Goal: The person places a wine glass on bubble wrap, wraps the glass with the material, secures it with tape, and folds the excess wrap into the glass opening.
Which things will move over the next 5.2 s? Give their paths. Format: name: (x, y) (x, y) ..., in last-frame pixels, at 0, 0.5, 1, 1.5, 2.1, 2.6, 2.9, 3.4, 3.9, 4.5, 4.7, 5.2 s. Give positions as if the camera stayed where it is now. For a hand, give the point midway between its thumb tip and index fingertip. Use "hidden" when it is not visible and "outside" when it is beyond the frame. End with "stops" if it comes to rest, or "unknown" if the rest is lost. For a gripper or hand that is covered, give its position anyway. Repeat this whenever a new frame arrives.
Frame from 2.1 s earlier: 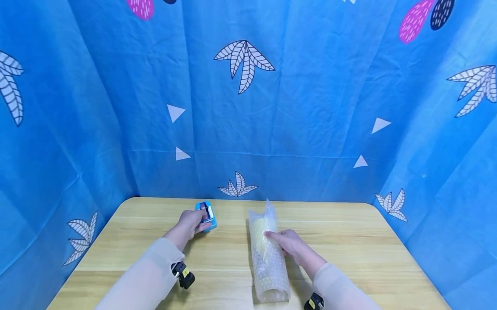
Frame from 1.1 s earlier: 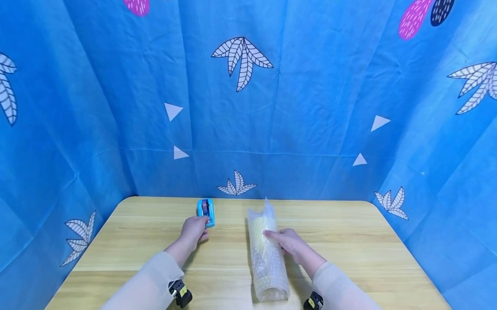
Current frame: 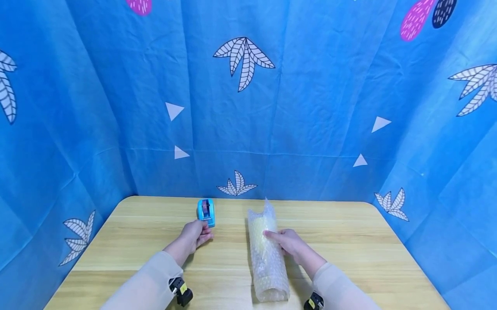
left hand: (203, 226) (204, 228) (206, 231) (210, 232) (218, 230) (233, 232) (242, 231) (258, 229) stops

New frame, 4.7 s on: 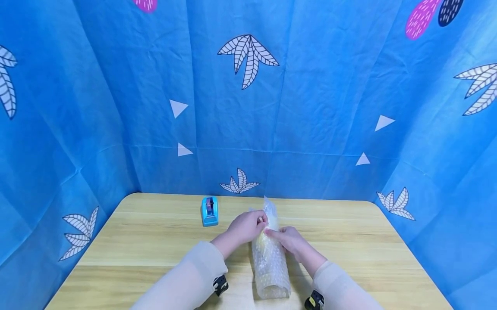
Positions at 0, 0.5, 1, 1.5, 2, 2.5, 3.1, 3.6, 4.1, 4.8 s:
bubble-wrapped wine glass: (269, 251) (269, 251) (270, 251) (269, 250) (270, 250) (270, 250) (270, 250) (270, 250) (269, 251) (270, 240)
left hand: (262, 226) (262, 227) (258, 226) (256, 228) (259, 227) (260, 227) (259, 227) (259, 228) (254, 224) (258, 215)
right hand: (265, 236) (265, 237) (265, 236) (265, 236) (269, 229) (270, 229) (270, 230) (271, 230) (269, 230) (273, 215)

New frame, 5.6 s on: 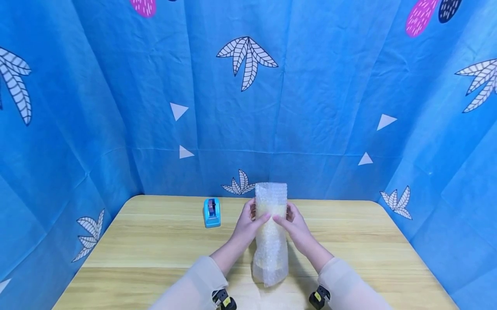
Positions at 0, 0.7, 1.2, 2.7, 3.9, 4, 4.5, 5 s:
left hand: (260, 205) (261, 199) (263, 197) (261, 198) (262, 201) (263, 200) (269, 209) (271, 216)
right hand: (274, 209) (275, 206) (275, 197) (272, 198) (268, 208) (269, 208) (273, 204) (273, 204)

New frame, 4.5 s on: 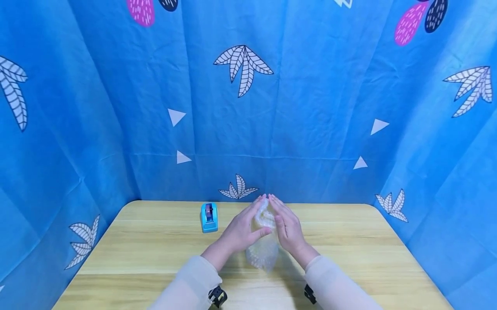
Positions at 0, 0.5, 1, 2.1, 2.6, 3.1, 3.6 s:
left hand: (266, 213) (268, 220) (267, 221) (264, 221) stops
right hand: (270, 208) (270, 208) (271, 208) (272, 217) (270, 219) (270, 219) (277, 217)

